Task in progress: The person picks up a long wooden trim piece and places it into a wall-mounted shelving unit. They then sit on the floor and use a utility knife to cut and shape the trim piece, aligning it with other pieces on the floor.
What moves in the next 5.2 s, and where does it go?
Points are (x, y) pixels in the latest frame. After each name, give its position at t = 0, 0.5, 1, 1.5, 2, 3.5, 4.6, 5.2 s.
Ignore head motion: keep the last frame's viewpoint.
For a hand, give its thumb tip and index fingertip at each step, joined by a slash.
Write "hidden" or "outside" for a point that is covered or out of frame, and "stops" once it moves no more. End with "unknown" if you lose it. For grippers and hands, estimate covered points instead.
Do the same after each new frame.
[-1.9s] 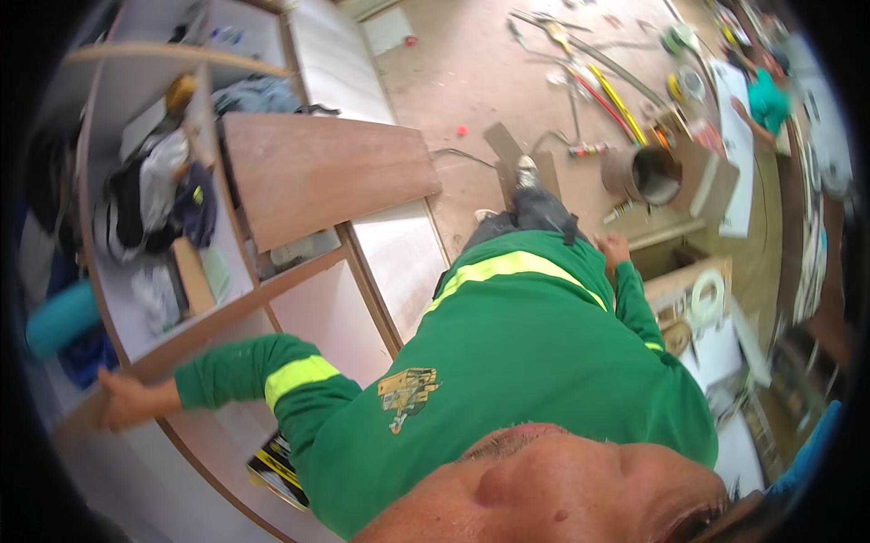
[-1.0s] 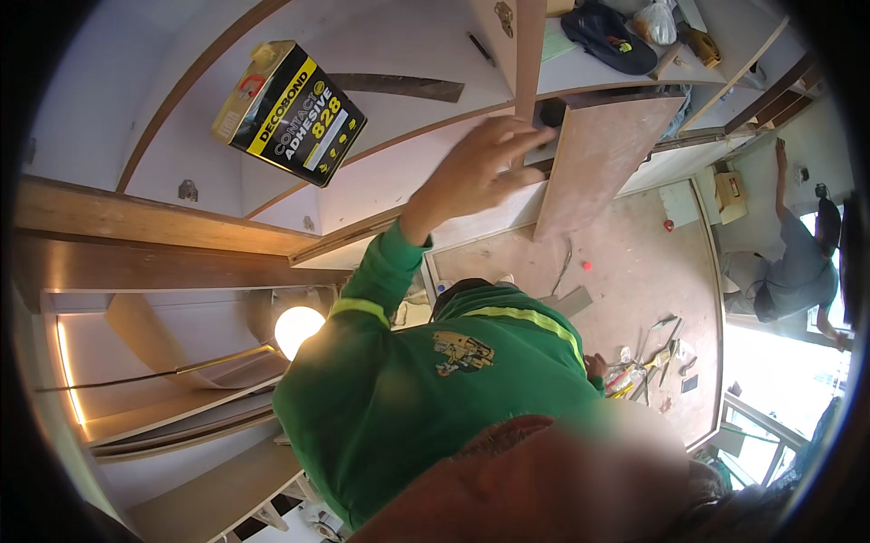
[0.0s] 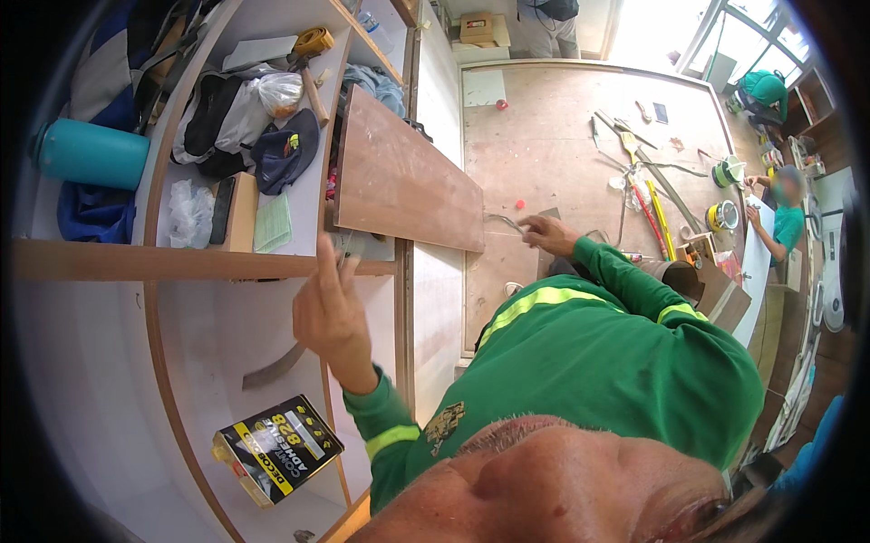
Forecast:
long brown wooden trim strip: (307, 339) (482, 79) (572, 2) outside outside hidden hidden hidden
left hand: (349, 258)/(326, 235) (559, 26)/outside (526, 75)/(502, 44) (459, 53)/(441, 45) outside unknown
right hand: (525, 239)/(518, 225) (483, 96)/(471, 82) (569, 8)/(554, 8) outside outside unknown

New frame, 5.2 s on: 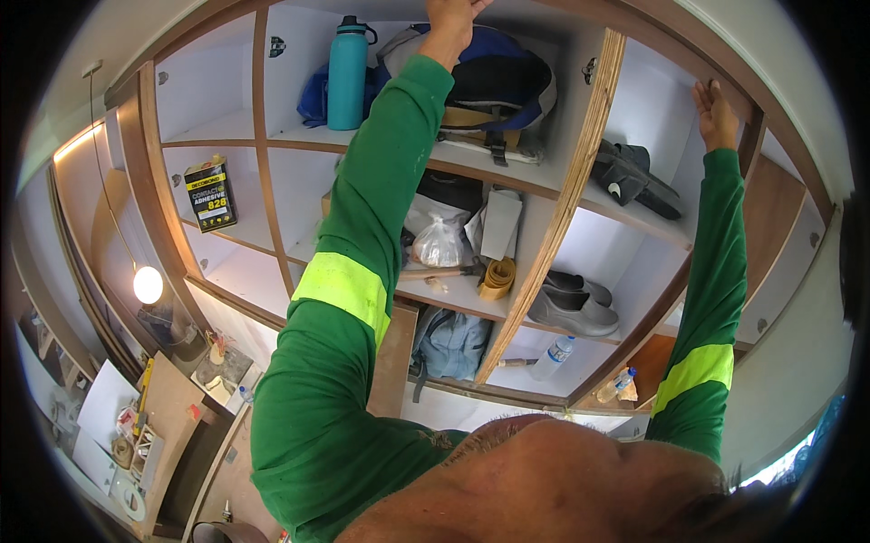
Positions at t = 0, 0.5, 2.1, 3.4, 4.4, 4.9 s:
long brown wooden trim strip: (598, 14) (601, 15) (604, 13) (552, 13) (524, 2) (558, 6)
right hand: (712, 83)/(708, 82) (712, 84)/(707, 84) (693, 82)/(690, 77) (717, 89)/(708, 85) (651, 40)/(643, 44) (651, 33)/(645, 38)

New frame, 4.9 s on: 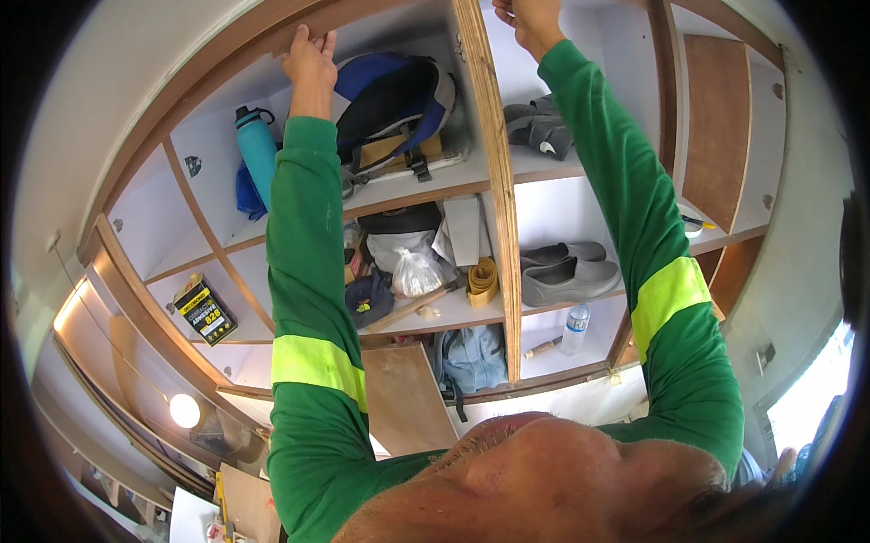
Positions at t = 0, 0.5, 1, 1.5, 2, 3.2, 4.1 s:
long brown wooden trim strip: (408, 3) outside outside outside (481, 68) (384, 373) (397, 495)
left hand: (302, 25)/(300, 31) outside outside outside (399, 76)/(386, 70) (367, 354)/(333, 352) (360, 420)/(349, 415)
right hand: outside outside outside outside (537, 79)/(529, 85) (614, 436)/(612, 436) (655, 402)/(660, 403)

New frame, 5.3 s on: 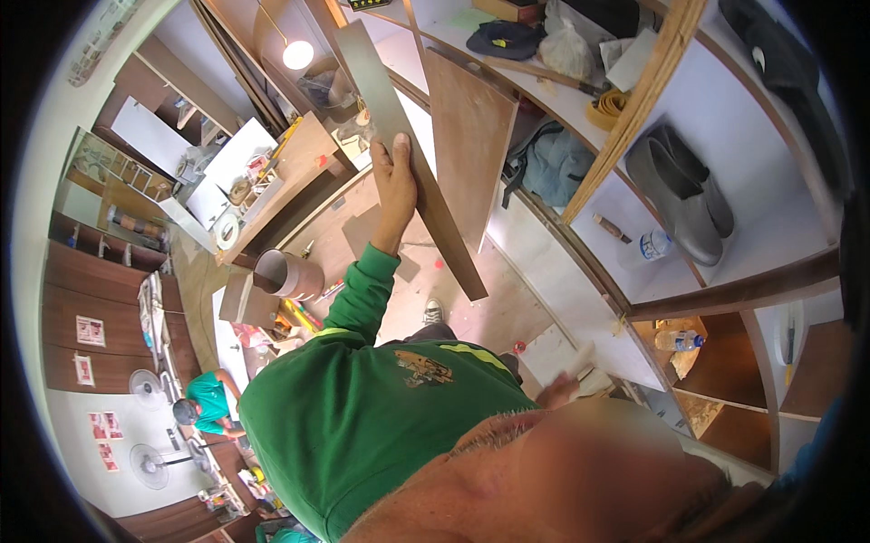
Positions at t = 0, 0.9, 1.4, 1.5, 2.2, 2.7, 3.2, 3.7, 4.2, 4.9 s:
long brown wooden trim strip: (412, 160) (419, 165) (372, 166) (370, 156) (379, 162) (388, 163) (393, 167) (401, 204) (405, 211) (414, 204)
pale sanding block: (580, 362) (397, 50) (335, 48) (332, 30) (350, 48) (349, 74) (371, 81) (370, 128) (373, 137) (369, 149)
left hand: (402, 137)/(404, 129) (400, 130)/(400, 116) (319, 83)/(335, 75) (317, 74)/(332, 69) (303, 31)/(314, 22) (300, 32)/(309, 23) (325, 39)/(341, 36) (354, 140)/(361, 145) (363, 148)/(368, 151) (345, 136)/(349, 138)
right hand: (564, 376)/(577, 373) (390, 83)/(398, 64) (332, 64)/(339, 53) (325, 36)/(329, 37) (336, 39)/(340, 44) (338, 93)/(352, 94) (360, 119)/(372, 100) (366, 137)/(369, 142) (368, 130)/(369, 146) (375, 150)/(381, 166)

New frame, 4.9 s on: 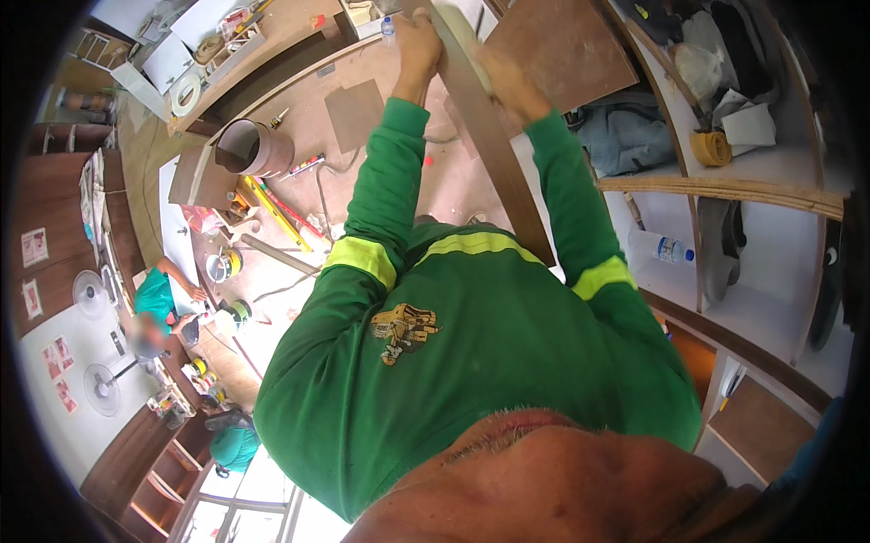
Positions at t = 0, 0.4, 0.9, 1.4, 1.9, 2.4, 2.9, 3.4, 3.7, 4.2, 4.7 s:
long brown wooden trim strip: (483, 122) (477, 123) (483, 124) (476, 120) (478, 126) (478, 132) (464, 124) (456, 121) (411, 83) (391, 36) outside
pale sanding block: (465, 43) (466, 38) (482, 77) (495, 115) (503, 127) (503, 128) (522, 168) (539, 209) (580, 201) (585, 121) (608, 56)
left hand: (423, 11)/(422, 14) (431, 11)/(433, 15) (429, 11)/(431, 20) (418, 10)/(415, 6) (405, 18)/(411, 23) (404, 23)/(412, 31) (395, 21)/(402, 27) (373, 19)/(381, 24) (338, 13)/(341, 18) outside outside
right hand: (478, 50)/(468, 68) (475, 45)/(460, 62) (493, 83)/(481, 93) (512, 118)/(502, 116) (521, 138)/(510, 132) (519, 137)/(509, 132) (536, 176)/(526, 166) (557, 223)/(545, 217) (593, 212)/(565, 209) (560, 136)/(556, 123) (553, 77)/(567, 52)

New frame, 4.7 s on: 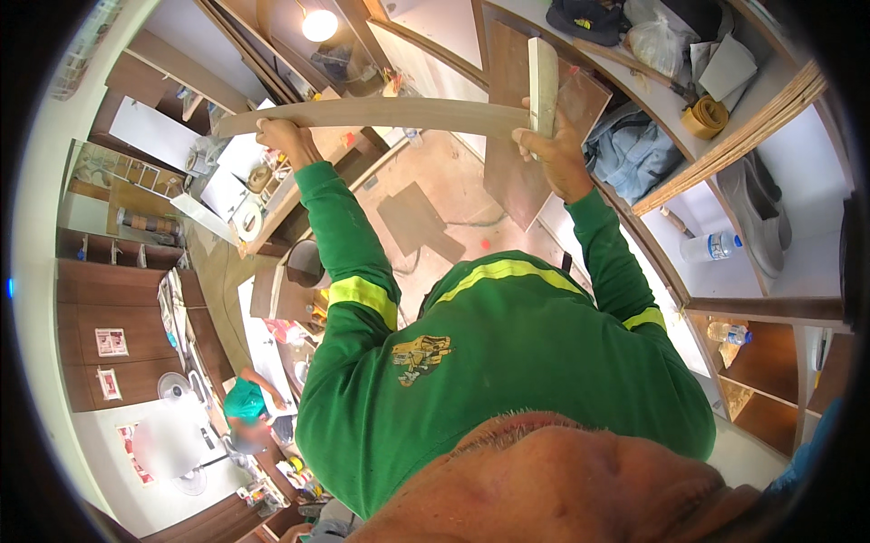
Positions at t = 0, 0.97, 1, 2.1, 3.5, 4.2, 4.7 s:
long brown wooden trim strip: (381, 113) (340, 92) (339, 93) (468, 111) (531, 117) outside hidden
pale sanding block: (542, 92) (547, 113) (547, 114) (653, 314) (711, 278) stops
left hand: (260, 119)/(265, 115) (231, 113)/(249, 98) (233, 112)/(249, 97) (450, 87)/(453, 89) (529, 97)/(523, 102) outside unknown
right hand: (518, 134)/(523, 105) (538, 136)/(545, 119) (538, 138)/(545, 122) (619, 309)/(613, 317) (624, 280)/(631, 287) (717, 268)/(724, 268) unknown

